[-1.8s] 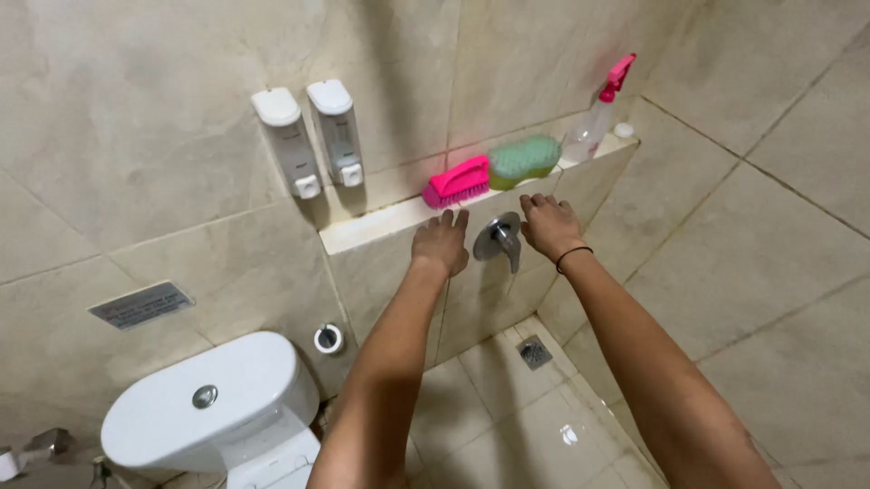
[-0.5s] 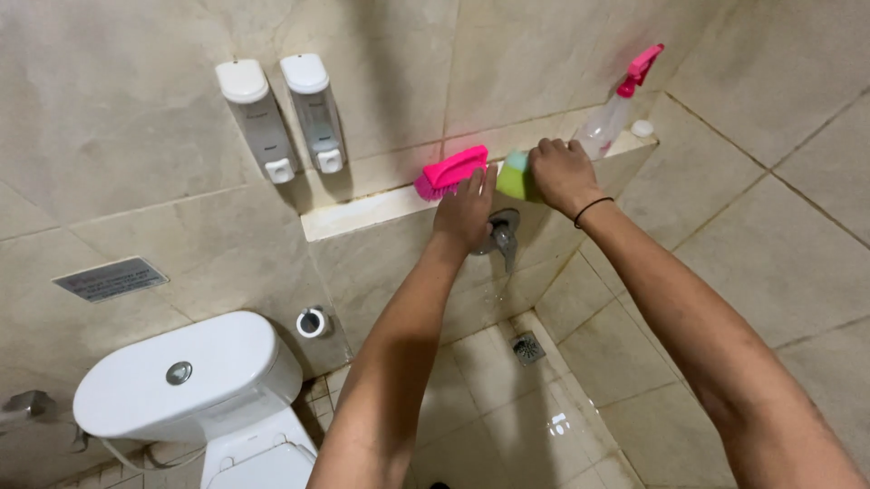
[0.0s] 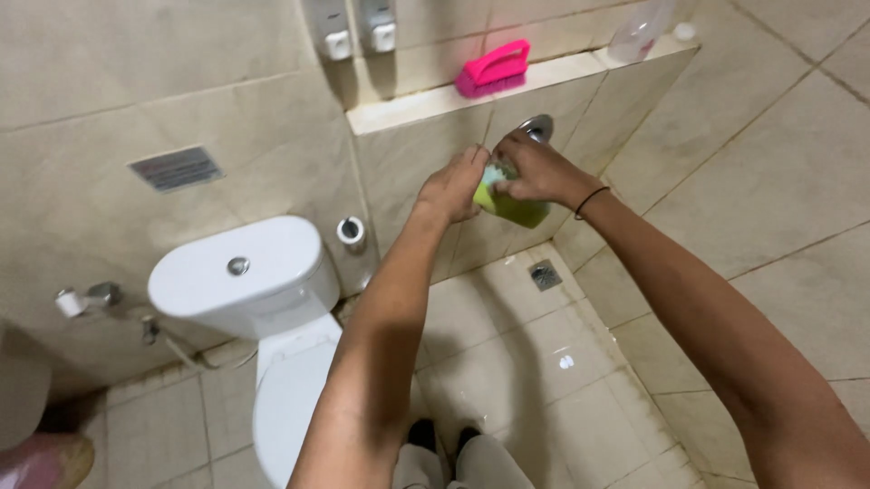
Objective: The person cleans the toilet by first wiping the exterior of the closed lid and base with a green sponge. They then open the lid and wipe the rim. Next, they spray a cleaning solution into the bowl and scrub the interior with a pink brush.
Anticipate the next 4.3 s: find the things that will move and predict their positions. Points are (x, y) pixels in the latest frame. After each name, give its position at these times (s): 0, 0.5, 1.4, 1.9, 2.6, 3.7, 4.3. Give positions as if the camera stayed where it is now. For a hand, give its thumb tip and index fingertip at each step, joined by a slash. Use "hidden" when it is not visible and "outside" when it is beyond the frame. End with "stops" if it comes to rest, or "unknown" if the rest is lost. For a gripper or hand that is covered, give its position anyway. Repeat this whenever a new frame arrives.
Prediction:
green and yellow sponge: (510, 198) (425, 273) (300, 477) (307, 482) outside outside (298, 482)
left hand: (477, 209)/(486, 160) (399, 319)/(403, 252) (295, 472)/(300, 441) (297, 481)/(305, 456) outside/(295, 479) outside/(291, 479) outside/(292, 472)
right hand: (498, 190)/(499, 156) (449, 298)/(435, 235) outside/(311, 448) (310, 488)/(316, 460) outside/(316, 470) outside/(301, 487) (307, 484)/(310, 467)

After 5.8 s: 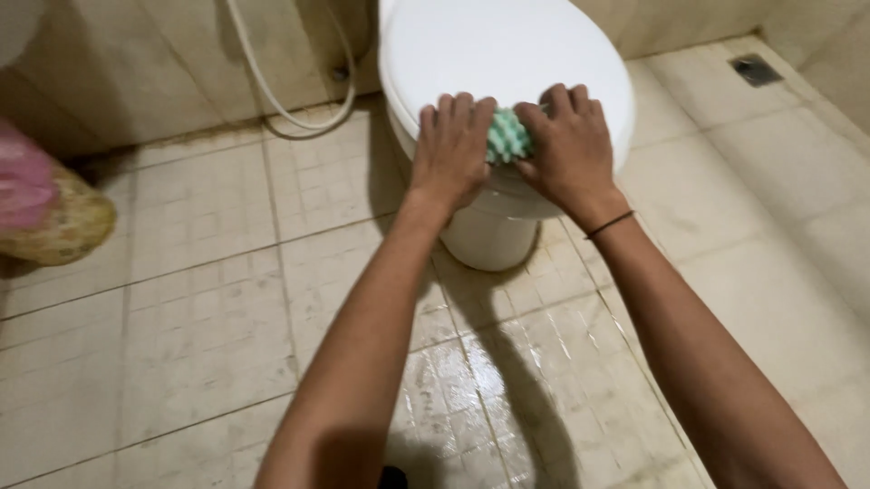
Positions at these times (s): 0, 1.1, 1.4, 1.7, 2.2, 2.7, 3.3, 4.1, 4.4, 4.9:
green and yellow sponge: (507, 136) (494, 116) (469, 143) (461, 165) (471, 200) (475, 197) (468, 193) (456, 189) (450, 186) (448, 193)
left hand: (470, 150)/(489, 106) (464, 130)/(476, 99) (440, 149)/(457, 118) (445, 171)/(442, 144) (453, 209)/(458, 195) (447, 203)/(464, 187) (455, 195)/(457, 180) (435, 189)/(446, 172) (424, 193)/(441, 172) (428, 196)/(434, 181)
right hand: (521, 159)/(520, 112) (502, 150)/(512, 108) (493, 159)/(485, 128) (472, 179)/(468, 156) (477, 216)/(467, 201) (484, 211)/(480, 196) (483, 207)/(471, 187) (470, 208)/(457, 181) (464, 204)/(449, 177) (457, 210)/(443, 184)

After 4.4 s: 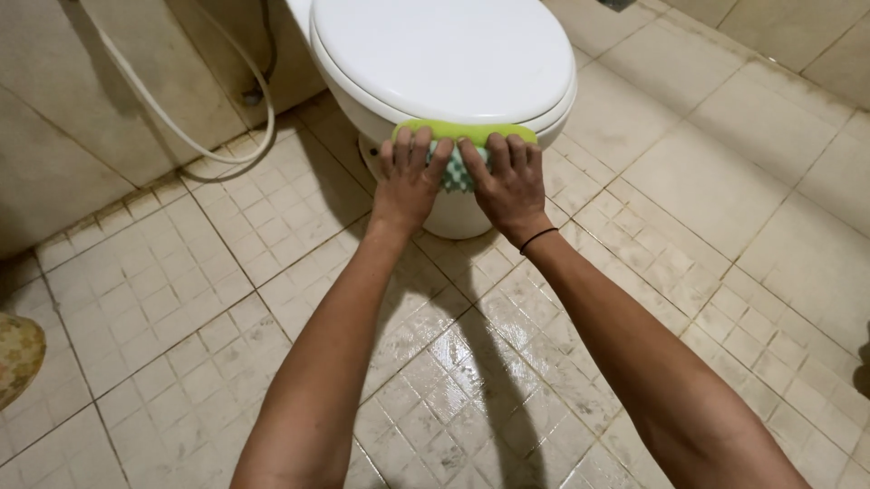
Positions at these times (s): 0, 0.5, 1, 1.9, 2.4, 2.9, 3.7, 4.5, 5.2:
green and yellow sponge: (459, 151) (454, 160) (454, 161) (443, 160) (423, 180) (409, 139) (410, 171) (463, 154) (464, 166)
left hand: (427, 170)/(447, 140) (429, 174)/(438, 153) (424, 182)/(441, 153) (422, 176)/(427, 152) (387, 197)/(408, 162) (387, 151)/(388, 120) (387, 191)/(391, 156) (433, 172)/(451, 137) (444, 178)/(452, 160)
right hand: (481, 162)/(464, 138) (468, 173)/(453, 150) (475, 177)/(457, 154) (452, 175)/(443, 152) (437, 193)/(421, 168) (418, 154)/(407, 126) (419, 192)/(405, 160) (481, 174)/(467, 140) (482, 179)/(465, 161)

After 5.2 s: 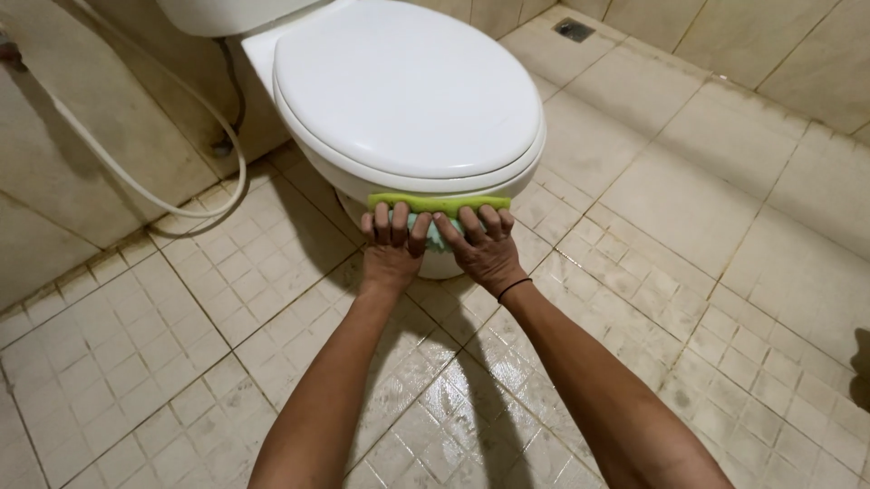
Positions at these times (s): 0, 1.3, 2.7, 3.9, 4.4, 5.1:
green and yellow sponge: (438, 219) (436, 209) (397, 187) (340, 106) (317, 61) (259, 54)
left hand: (419, 230)/(424, 215) (403, 222)/(421, 190) (370, 209)/(381, 166) (306, 100)/(328, 87) (287, 61)/(300, 52) (242, 69)/(240, 51)
right hand: (457, 230)/(437, 216) (455, 224)/(443, 194) (424, 212)/(405, 165) (360, 125)/(357, 88) (323, 87)/(332, 44) (269, 41)/(256, 29)

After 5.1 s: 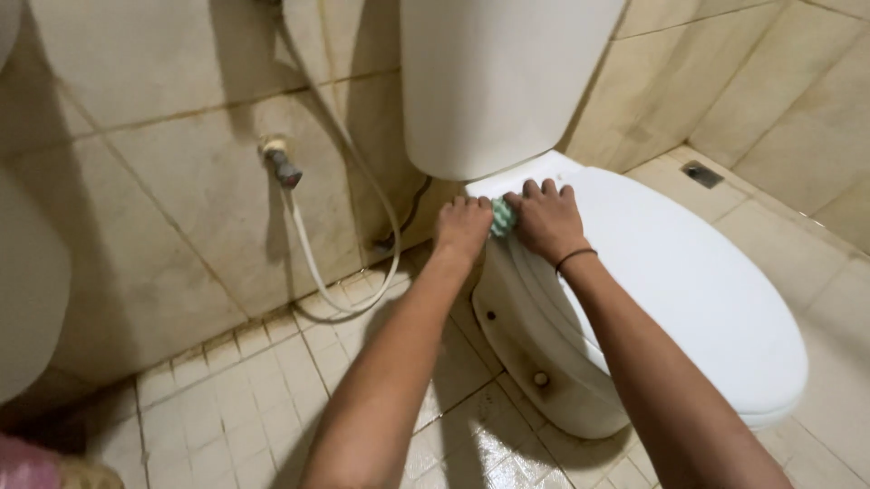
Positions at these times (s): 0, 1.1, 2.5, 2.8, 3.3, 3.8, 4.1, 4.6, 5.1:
green and yellow sponge: (502, 217) (439, 45) (473, 202) (476, 218) (531, 239) (534, 251) (526, 278) (531, 335) (547, 299)
left hand: (476, 223)/(477, 206) (409, 48)/(412, 14) (449, 209)/(458, 191) (454, 220)/(468, 203) (500, 231)/(535, 211) (502, 247)/(527, 228) (506, 276)/(519, 251) (516, 321)/(527, 307) (518, 292)/(538, 266)
right hand: (524, 216)/(511, 200) (470, 53)/(441, 22) (471, 218)/(472, 201) (478, 234)/(482, 224) (536, 266)/(553, 237) (537, 280)/(551, 249) (533, 296)/(542, 275) (539, 362)/(544, 328) (559, 319)/(566, 288)

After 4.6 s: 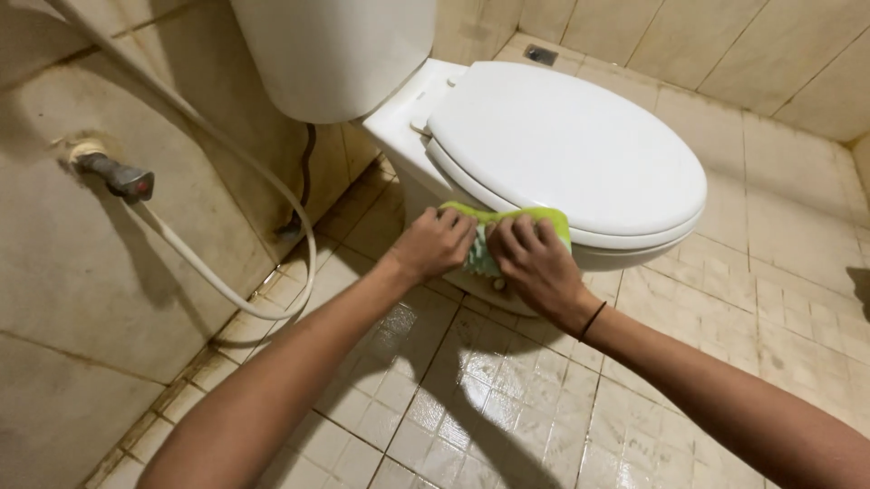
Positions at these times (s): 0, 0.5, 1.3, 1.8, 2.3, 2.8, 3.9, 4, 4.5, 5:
green and yellow sponge: (489, 235) (492, 194) (524, 165) (535, 134) (535, 151) (548, 186) (558, 140) (558, 138) (557, 152) (569, 163)
left hand: (468, 231)/(471, 213) (460, 202)/(469, 168) (481, 163)/(504, 127) (500, 135)/(510, 120) (498, 150)/(509, 141) (505, 185)/(511, 176) (525, 128)/(530, 132) (524, 131)/(529, 133) (518, 152)/(524, 148) (532, 162)/(535, 159)
right hand: (510, 254)/(500, 222) (513, 206)/(507, 174) (535, 198)/(537, 141) (545, 160)/(544, 112) (551, 175)/(549, 138) (564, 217)/(563, 173) (574, 166)/(566, 121) (577, 166)/(567, 120) (571, 176)/(566, 142) (582, 195)/(578, 149)

